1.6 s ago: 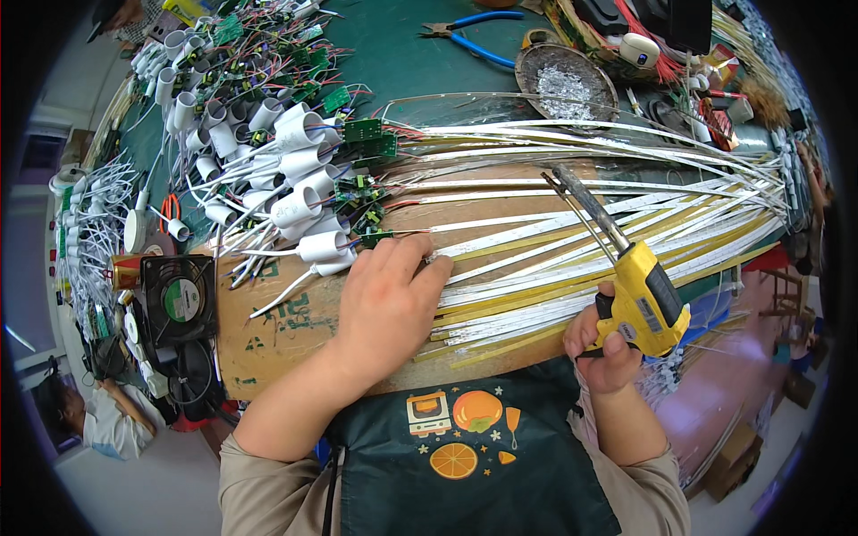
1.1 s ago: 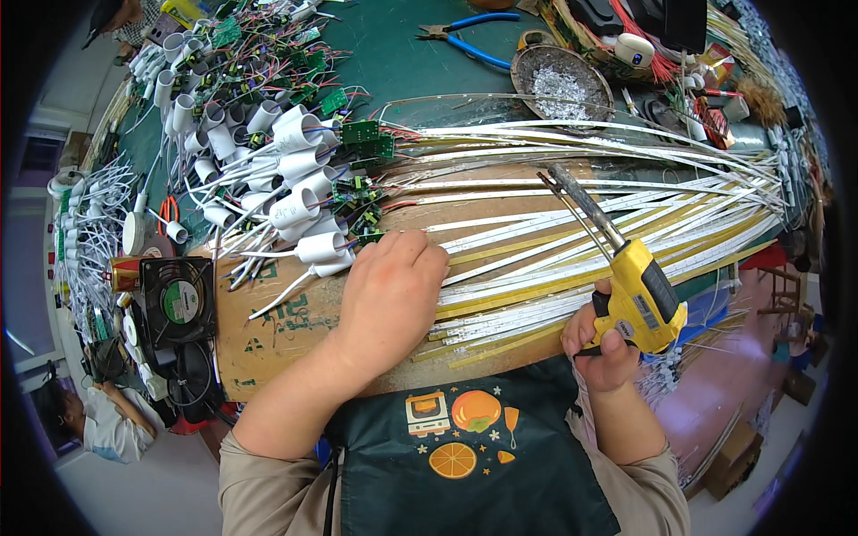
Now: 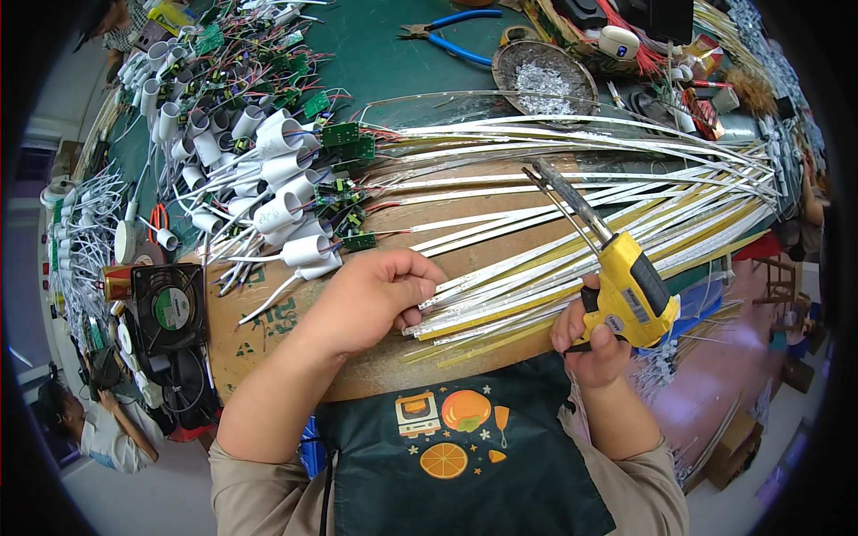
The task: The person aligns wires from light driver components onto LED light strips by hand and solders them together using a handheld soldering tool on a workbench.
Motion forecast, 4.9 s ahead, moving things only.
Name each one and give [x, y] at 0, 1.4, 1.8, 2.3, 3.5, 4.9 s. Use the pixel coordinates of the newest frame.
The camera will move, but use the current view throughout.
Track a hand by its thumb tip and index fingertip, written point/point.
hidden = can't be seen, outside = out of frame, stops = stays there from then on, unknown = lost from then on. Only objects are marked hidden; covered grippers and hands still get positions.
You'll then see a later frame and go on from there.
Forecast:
white LED strip: [550, 216] [550, 216] [550, 216] [545, 205] [564, 234] [544, 224]
left hand: [430, 287]/[440, 285] [424, 301]/[418, 290] [422, 288]/[412, 287] [444, 295]/[443, 251] [482, 329]/[461, 254] [212, 197]/[205, 190]

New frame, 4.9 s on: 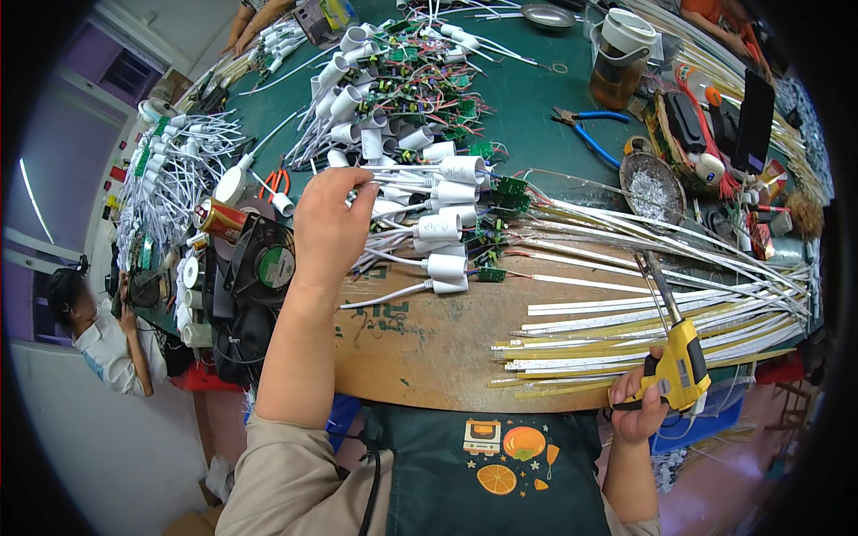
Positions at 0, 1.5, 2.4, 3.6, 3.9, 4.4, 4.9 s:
yellow soldering gun: [681, 355] [677, 358] [680, 358] [680, 358] [666, 365] [617, 383] [615, 380]
light driver with white cap and cord: hidden [378, 98] [417, 327] [414, 325] [419, 322] stops
left hand: [371, 187]/[365, 178] [364, 105]/[357, 100] [492, 342]/[503, 325] [494, 318]/[512, 309] [503, 320]/[516, 311] stops
right hand: [653, 387]/[654, 345] [648, 386]/[650, 346] [651, 391]/[650, 346] [651, 391]/[649, 348] [638, 404]/[635, 357] [601, 426]/[594, 388] [600, 420]/[594, 389]

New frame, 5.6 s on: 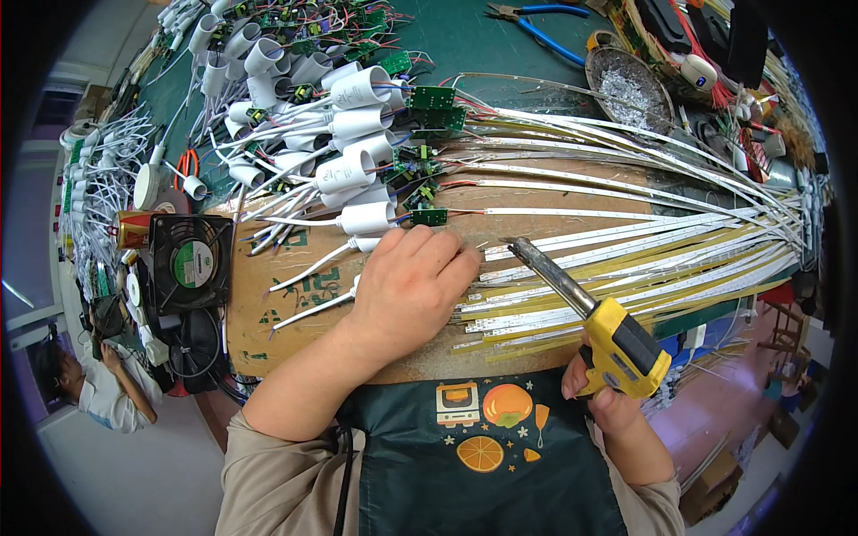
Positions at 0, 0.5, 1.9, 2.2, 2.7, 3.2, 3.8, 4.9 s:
light driver with white cap and cord: [355, 287] [355, 288] [356, 295] [359, 294] [341, 312] [336, 315] [335, 318] [348, 312]
left hand: [457, 270]/[471, 257] [455, 269]/[471, 255] [466, 259]/[468, 255] [468, 260]/[471, 257] [468, 260]/[470, 258] [471, 256]/[471, 256] [471, 255]/[469, 255] [457, 262]/[468, 242]

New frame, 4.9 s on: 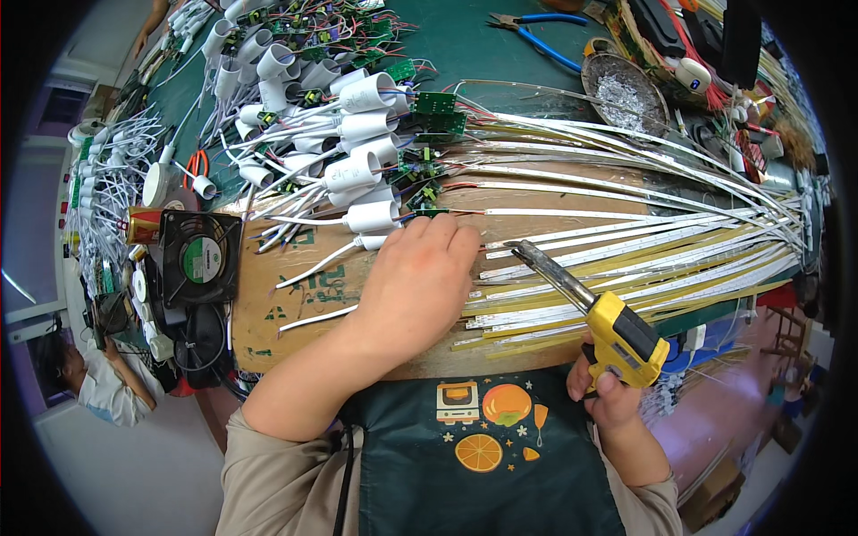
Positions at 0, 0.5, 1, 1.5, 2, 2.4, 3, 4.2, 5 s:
yellow soldering gun: [615, 330] [612, 330] [611, 327] [612, 327] [605, 330] [599, 327] [619, 322] [653, 303] [666, 318]
white LED strip: [609, 229] [609, 230] [608, 230] [608, 229] [608, 230] [608, 229] [610, 229] [607, 230] [610, 207]
left hand: [458, 261]/[468, 241] [444, 263]/[458, 241] [457, 259]/[469, 246] [463, 254]/[463, 250] [462, 258]/[464, 250] [463, 259]/[465, 249] [462, 257]/[466, 249] [460, 255]/[464, 250] [411, 253]/[427, 218]
right hand: [604, 380]/[587, 332] [599, 382]/[587, 333] [594, 378]/[588, 330] [597, 376]/[586, 330] [592, 381]/[580, 334] [585, 376]/[574, 338] [602, 376]/[587, 323] [633, 352]/[614, 298] [640, 364]/[624, 302]

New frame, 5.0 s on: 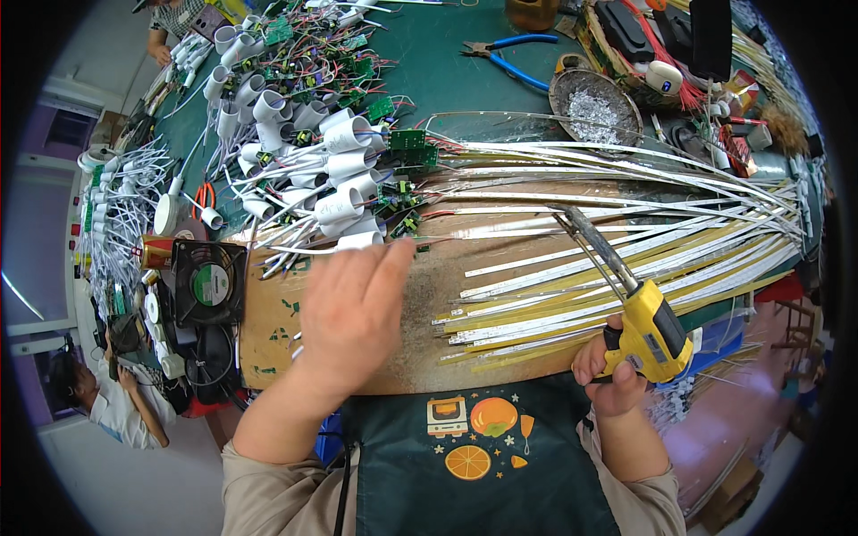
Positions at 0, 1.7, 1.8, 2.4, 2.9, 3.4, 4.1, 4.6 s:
yellow soldering gun: [649, 323] [642, 320] [642, 321] [640, 315] [639, 314] [640, 314] [602, 340] [593, 342]
light driver with white cap and cord: hidden [331, 288] [349, 286] [355, 289] stops
left hand: [395, 275]/[405, 243] [410, 311]/[425, 295] [421, 310]/[437, 294] [440, 294]/[450, 280] [443, 295]/[450, 283] [440, 282]/[454, 270] [440, 285]/[459, 276] [441, 289]/[459, 280]
right hand: [622, 370]/[607, 311] [618, 370]/[602, 312] [618, 369]/[601, 310] [614, 365]/[598, 308] [615, 364]/[600, 308] [615, 362]/[600, 308] [588, 393]/[575, 342] [586, 393]/[570, 351]

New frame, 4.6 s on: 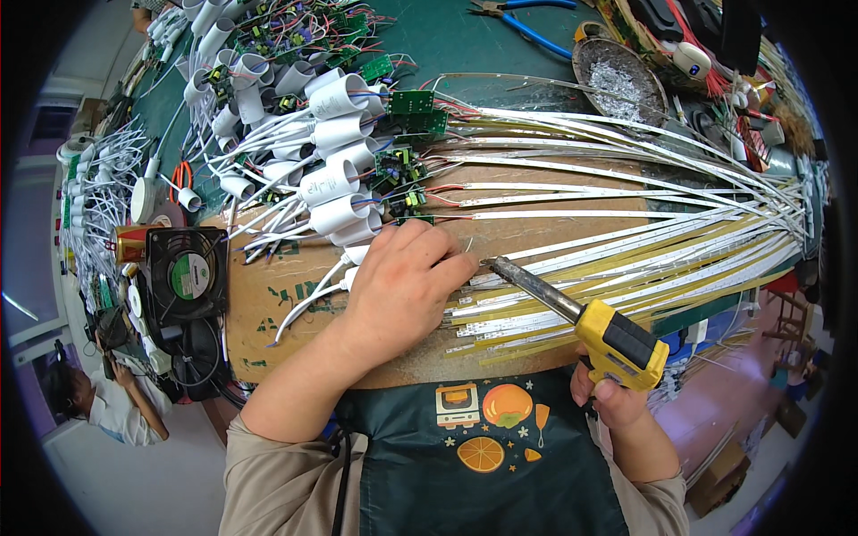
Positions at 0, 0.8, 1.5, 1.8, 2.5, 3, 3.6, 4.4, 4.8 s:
left hand: [445, 274]/[466, 265] [447, 275]/[466, 266] [446, 273]/[466, 265] [447, 273]/[464, 265] [454, 273]/[463, 261] stops

